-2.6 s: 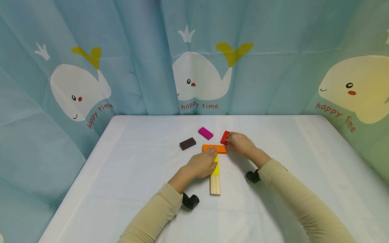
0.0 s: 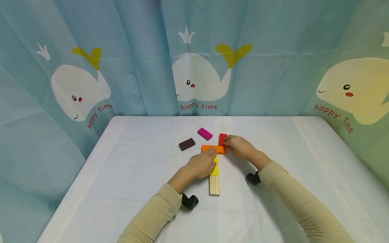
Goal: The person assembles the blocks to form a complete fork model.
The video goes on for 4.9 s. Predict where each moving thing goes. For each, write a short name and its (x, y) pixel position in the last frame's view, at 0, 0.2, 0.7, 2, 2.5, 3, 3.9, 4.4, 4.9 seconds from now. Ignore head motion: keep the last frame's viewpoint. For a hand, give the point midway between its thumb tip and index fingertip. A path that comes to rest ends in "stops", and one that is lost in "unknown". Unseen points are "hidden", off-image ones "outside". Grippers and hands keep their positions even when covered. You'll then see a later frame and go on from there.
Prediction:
right hand: (233, 146) (233, 146) (234, 145) (224, 154) (220, 157) (219, 159) (220, 162) stops

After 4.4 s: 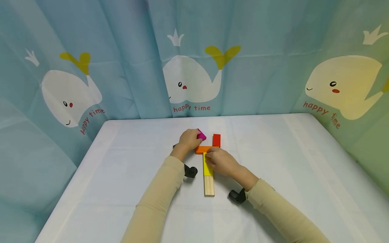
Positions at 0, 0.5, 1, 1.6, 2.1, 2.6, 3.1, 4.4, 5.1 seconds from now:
magenta block: (200, 135) (201, 135) (202, 135) (202, 135) (204, 136) (205, 137) (206, 139) stops
left hand: (208, 138) (209, 138) (211, 137) (212, 136) (213, 137) (214, 138) (215, 140) stops

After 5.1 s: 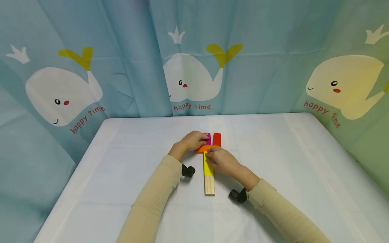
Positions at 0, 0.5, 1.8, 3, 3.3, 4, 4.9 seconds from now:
left hand: (216, 141) (216, 141) (203, 141) (190, 145) (189, 145) (190, 145) (193, 147)

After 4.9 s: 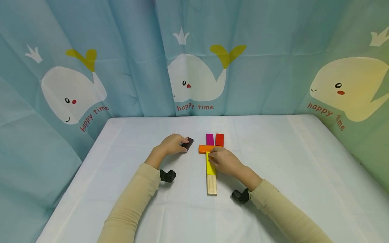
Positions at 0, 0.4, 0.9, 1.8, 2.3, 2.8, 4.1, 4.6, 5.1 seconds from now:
dark brown block: (187, 144) (188, 144) (189, 144) (189, 144) (189, 144) (190, 143) (193, 141) (195, 140) (196, 140)
left hand: (196, 147) (196, 146) (198, 146) (197, 145) (197, 145) (198, 144) (201, 141) stops

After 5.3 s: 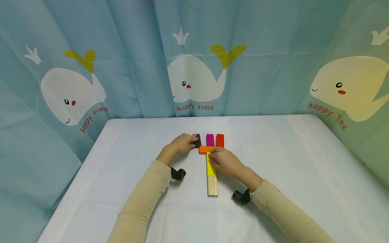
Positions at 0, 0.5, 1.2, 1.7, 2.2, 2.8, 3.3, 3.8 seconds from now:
right hand: (216, 160) (217, 160) (217, 160) (217, 160) (217, 160) (216, 159) (216, 159) (220, 152)

